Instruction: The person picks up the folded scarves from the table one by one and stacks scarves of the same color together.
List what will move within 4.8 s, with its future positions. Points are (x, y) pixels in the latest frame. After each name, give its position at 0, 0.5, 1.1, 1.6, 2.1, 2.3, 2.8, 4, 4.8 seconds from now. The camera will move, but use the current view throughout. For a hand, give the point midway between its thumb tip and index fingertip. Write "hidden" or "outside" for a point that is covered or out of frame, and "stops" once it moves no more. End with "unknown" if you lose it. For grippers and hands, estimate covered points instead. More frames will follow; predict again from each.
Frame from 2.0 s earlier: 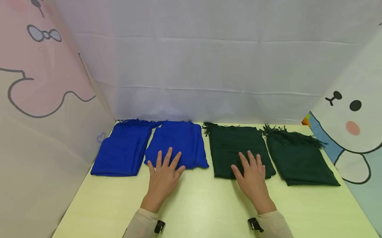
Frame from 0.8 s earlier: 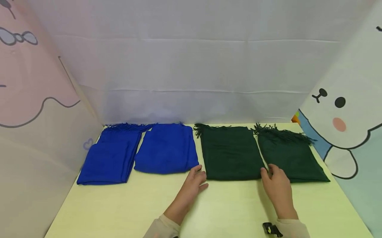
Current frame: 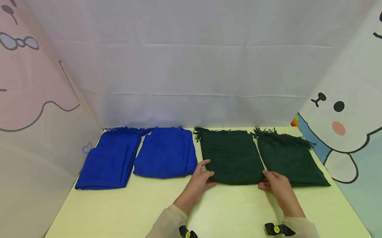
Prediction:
dark green fringed scarf: (230, 157) (230, 156) (230, 155) (230, 161) (232, 163) (232, 164) (233, 168) (231, 165) (231, 165)
left hand: (210, 166) (213, 167) (213, 169) (212, 177) (212, 181) (212, 181) (213, 185) (255, 172) (272, 169)
right hand: (264, 172) (263, 180) (257, 167) (258, 175) (259, 180) (260, 181) (261, 185) (301, 190) (315, 194)

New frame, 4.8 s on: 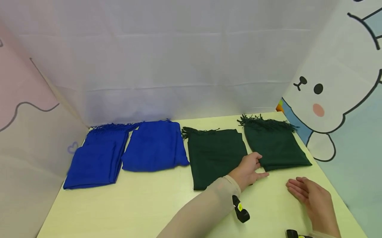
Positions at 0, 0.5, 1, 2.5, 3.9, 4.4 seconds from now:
dark green fringed scarf: (275, 143) (275, 143) (275, 143) (275, 145) (295, 140) hidden
left hand: (258, 156) (265, 157) (263, 155) (264, 151) (268, 137) unknown

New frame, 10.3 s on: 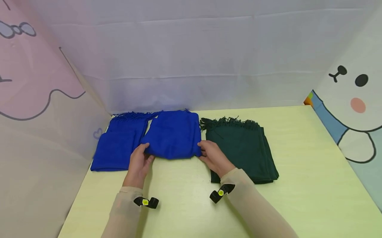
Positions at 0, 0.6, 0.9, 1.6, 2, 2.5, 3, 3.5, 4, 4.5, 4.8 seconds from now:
blue fringed scarf: (173, 135) (172, 135) (171, 136) (170, 135) (170, 135) (171, 139) (170, 146) (170, 151) stops
left hand: (145, 143) (144, 147) (143, 148) (143, 149) (143, 151) (144, 153) (142, 159) (142, 165) (141, 168) (137, 168) (130, 167)
right hand: (197, 142) (199, 144) (199, 151) (188, 148) (188, 144) (189, 149) (188, 159) (188, 165) (190, 168) (193, 171) (194, 173)

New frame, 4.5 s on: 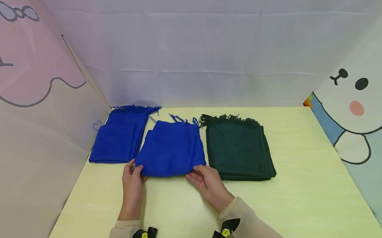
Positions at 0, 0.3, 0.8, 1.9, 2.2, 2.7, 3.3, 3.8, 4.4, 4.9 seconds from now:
left hand: (137, 162) (130, 161) (119, 162) (88, 155) (93, 150) (94, 147) (100, 147) (103, 150) (106, 155) (102, 158)
right hand: (193, 167) (195, 169) (192, 165) (164, 158) (158, 154) (148, 145) (139, 147) (138, 148) (133, 147) (133, 148)

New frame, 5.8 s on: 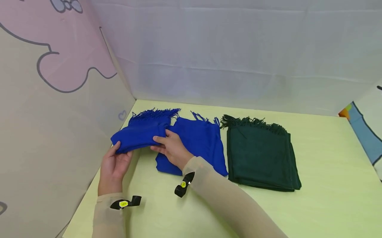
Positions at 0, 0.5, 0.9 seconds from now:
blue fringed scarf: (142, 134) (142, 126) hidden
left hand: (120, 139) (115, 127) unknown
right hand: (160, 133) (164, 122) unknown

